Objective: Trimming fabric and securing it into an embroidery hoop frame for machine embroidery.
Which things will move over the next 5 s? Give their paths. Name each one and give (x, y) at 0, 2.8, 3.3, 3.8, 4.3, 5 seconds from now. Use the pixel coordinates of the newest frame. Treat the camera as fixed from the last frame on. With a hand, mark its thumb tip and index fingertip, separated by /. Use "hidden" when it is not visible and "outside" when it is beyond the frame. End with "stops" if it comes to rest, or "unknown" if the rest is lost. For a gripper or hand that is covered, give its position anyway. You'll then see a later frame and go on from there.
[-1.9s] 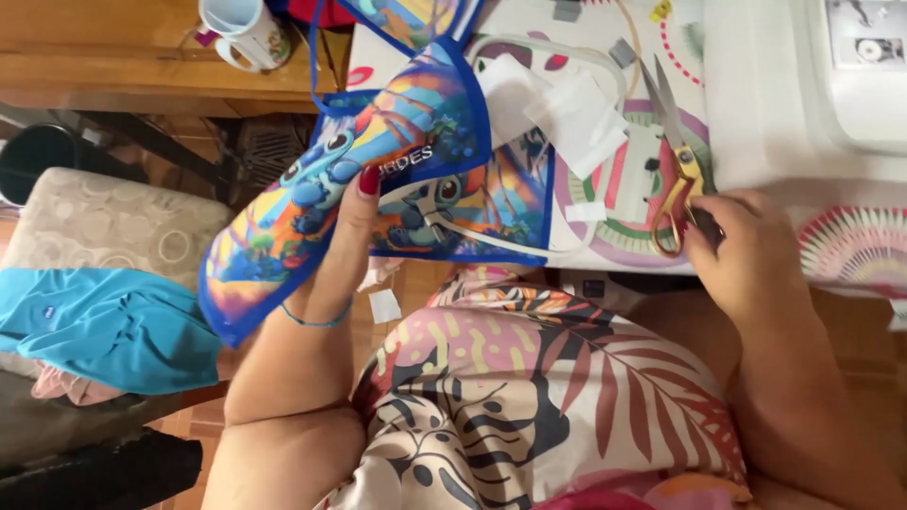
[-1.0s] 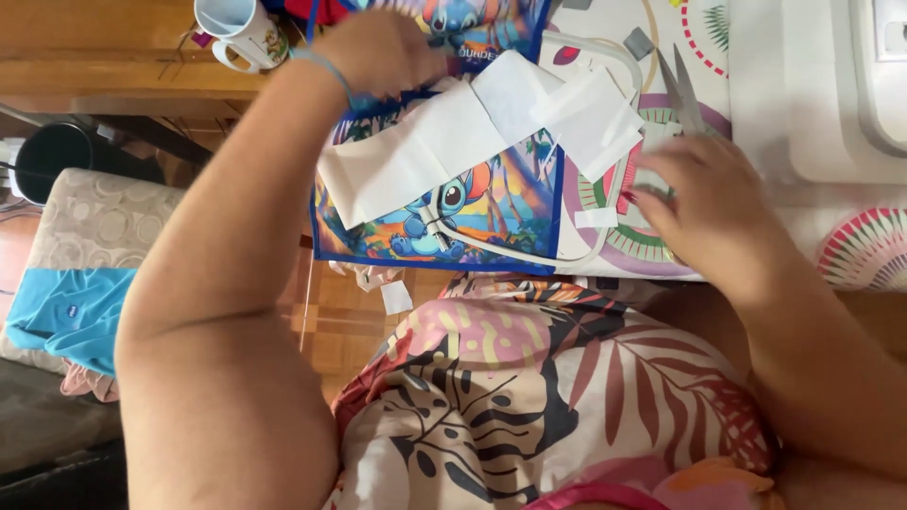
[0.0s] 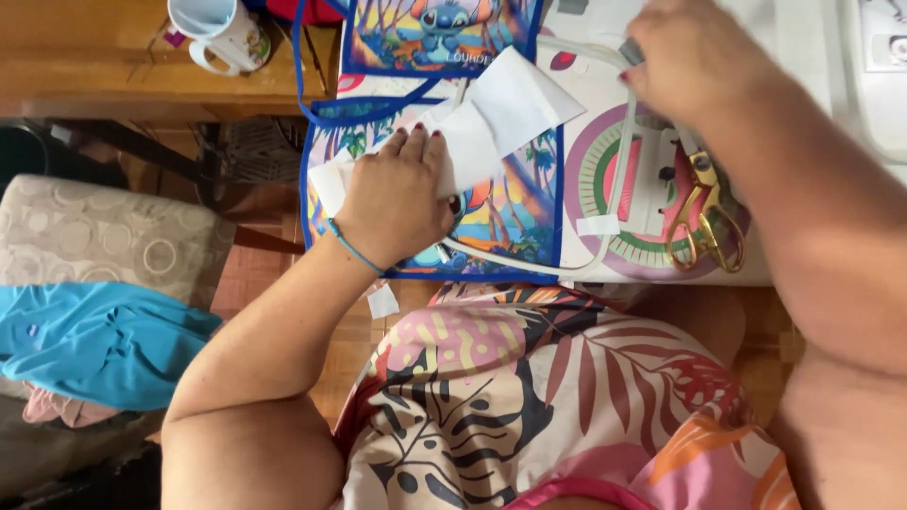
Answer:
small white stabilizer scrap: (598, 225) hidden hidden hidden outside outside
left hand: (443, 204)/(437, 133) (458, 170)/(435, 136) (449, 168)/(432, 129) (467, 206)/(464, 168) (470, 210)/(469, 176) (467, 235)/(454, 181)

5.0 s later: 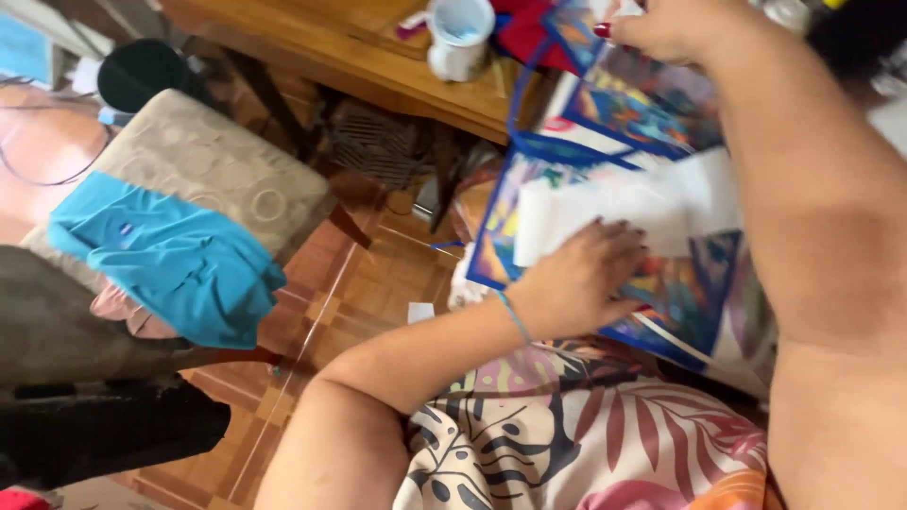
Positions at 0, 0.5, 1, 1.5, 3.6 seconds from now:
left hand: (644, 308)/(645, 255) (629, 295)/(637, 260) (630, 299)/(641, 262) (631, 295)/(654, 246) (607, 81)/(572, 88)
right hand: (609, 27)/(618, 36) (468, 17)/(475, 11) (488, 29)/(479, 22) (730, 335)/(726, 323) (733, 341)/(735, 318)

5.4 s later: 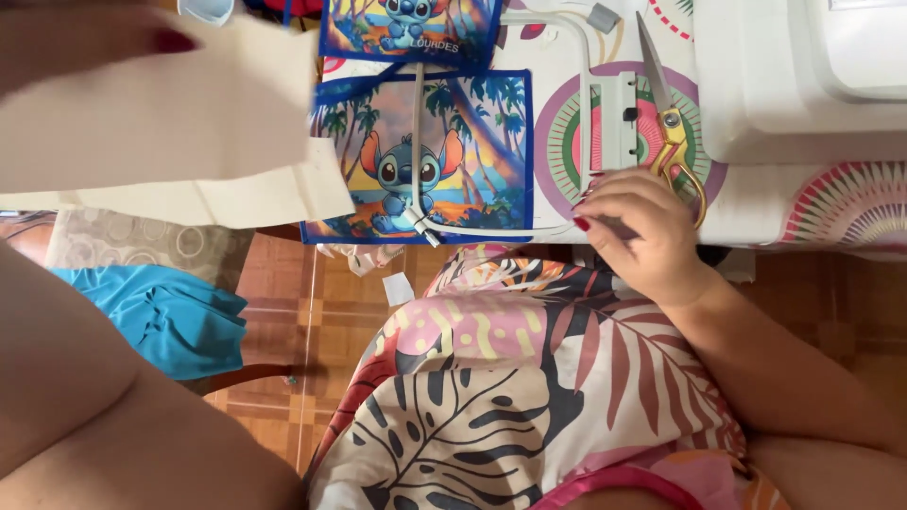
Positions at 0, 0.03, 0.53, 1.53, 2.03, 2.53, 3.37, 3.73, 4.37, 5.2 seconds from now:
blue-trimmed Stitch apron without lettering: (418, 159) (418, 159) (418, 159) (418, 159) (418, 159) (418, 159) (418, 159) (418, 159) (418, 159) (240, 256)
long white stabilizer strip: (199, 134) (193, 134) (446, 172) (450, 136) (450, 176) (435, 192) (438, 183) (443, 183) (440, 167) (440, 167)
right hand: (579, 228)/(576, 212) (585, 226)/(583, 210) (642, 187)/(637, 170) (602, 195)/(597, 168) (584, 209)/(586, 166) (579, 219)/(576, 182) (582, 220)/(582, 186) (579, 220)/(580, 183) (577, 225)/(586, 192) (572, 217)/(581, 180)

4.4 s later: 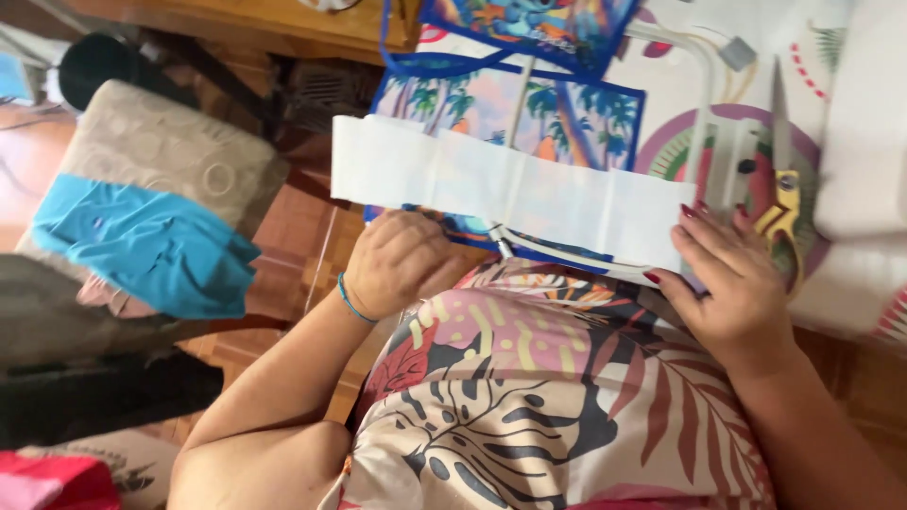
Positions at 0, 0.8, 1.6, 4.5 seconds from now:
blue-trimmed Stitch apron without lettering: (507, 127) (303, 229) (339, 378) outside
left hand: (465, 260)/(450, 244) (117, 226)/(138, 206) (208, 154)/(226, 158) outside
right hand: (655, 267)/(674, 237) (649, 257)/(670, 222) (641, 237)/(666, 200) (643, 242)/(673, 202)

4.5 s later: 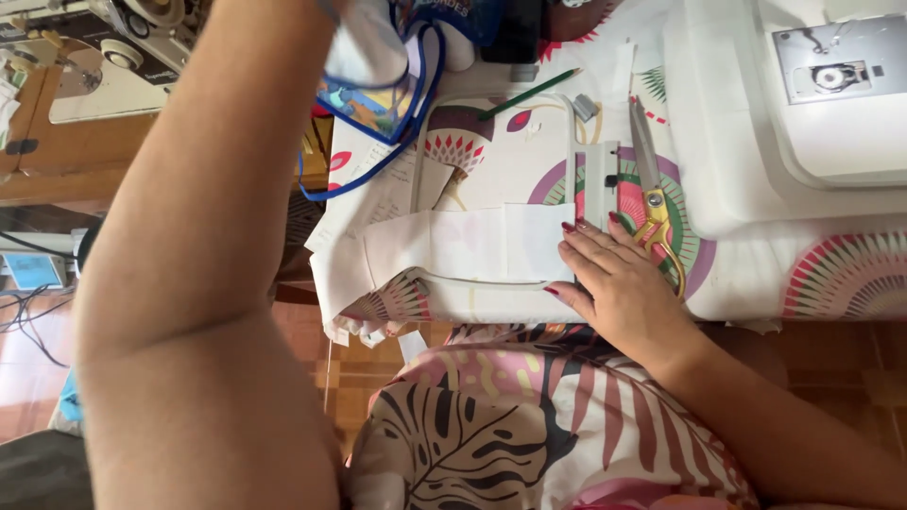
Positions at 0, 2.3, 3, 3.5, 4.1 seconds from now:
blue-trimmed Stitch apron without lettering: (366, 78) (351, 129) (490, 228) (488, 224) (481, 225)
left hand: (458, 32)/(453, 38) (422, 142)/(435, 123) (357, 300)/(355, 233) (344, 274)/(350, 234) (421, 302)/(415, 283)
right hand: (547, 286)/(558, 245) (549, 283)/(558, 244) (570, 270)/(577, 256) (570, 272)/(576, 257) (562, 276)/(576, 264)

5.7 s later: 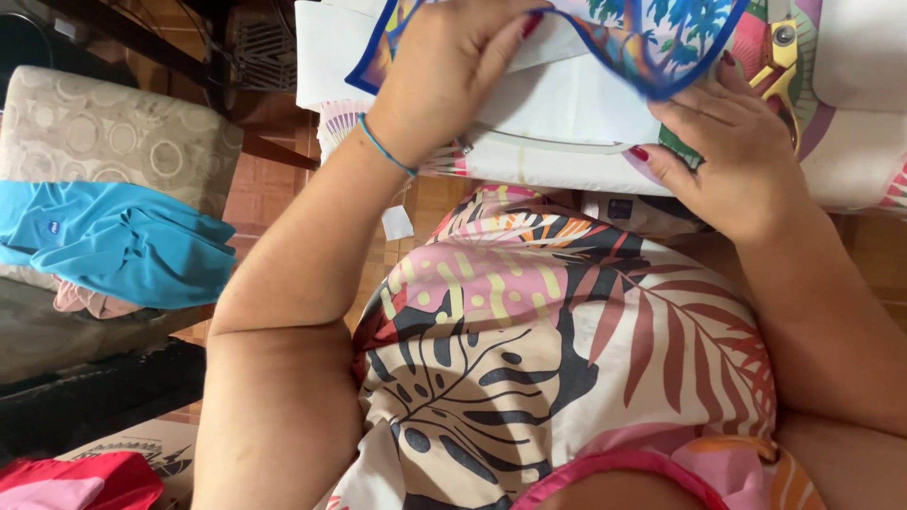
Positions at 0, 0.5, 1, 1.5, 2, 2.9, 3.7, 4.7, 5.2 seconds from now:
blue-trimmed Stitch apron without lettering: (581, 28) (601, 11) outside (546, 17) (533, 36) (520, 32) (519, 30) (529, 34) (528, 31)
left hand: (525, 29)/(543, 20) outside/(436, 7) outside (582, 130)/(572, 100) (629, 174)/(661, 108) (632, 208)/(643, 99) (637, 217)/(655, 108) (521, 132)/(540, 79) (430, 119)/(463, 98)
right hand: (648, 146)/(654, 103) (655, 143)/(667, 90) (659, 146)/(667, 94) (659, 151)/(662, 120) (660, 154)/(661, 119) (662, 155)/(667, 98) (656, 152)/(667, 96) (660, 151)/(662, 106) (672, 140)/(663, 103)

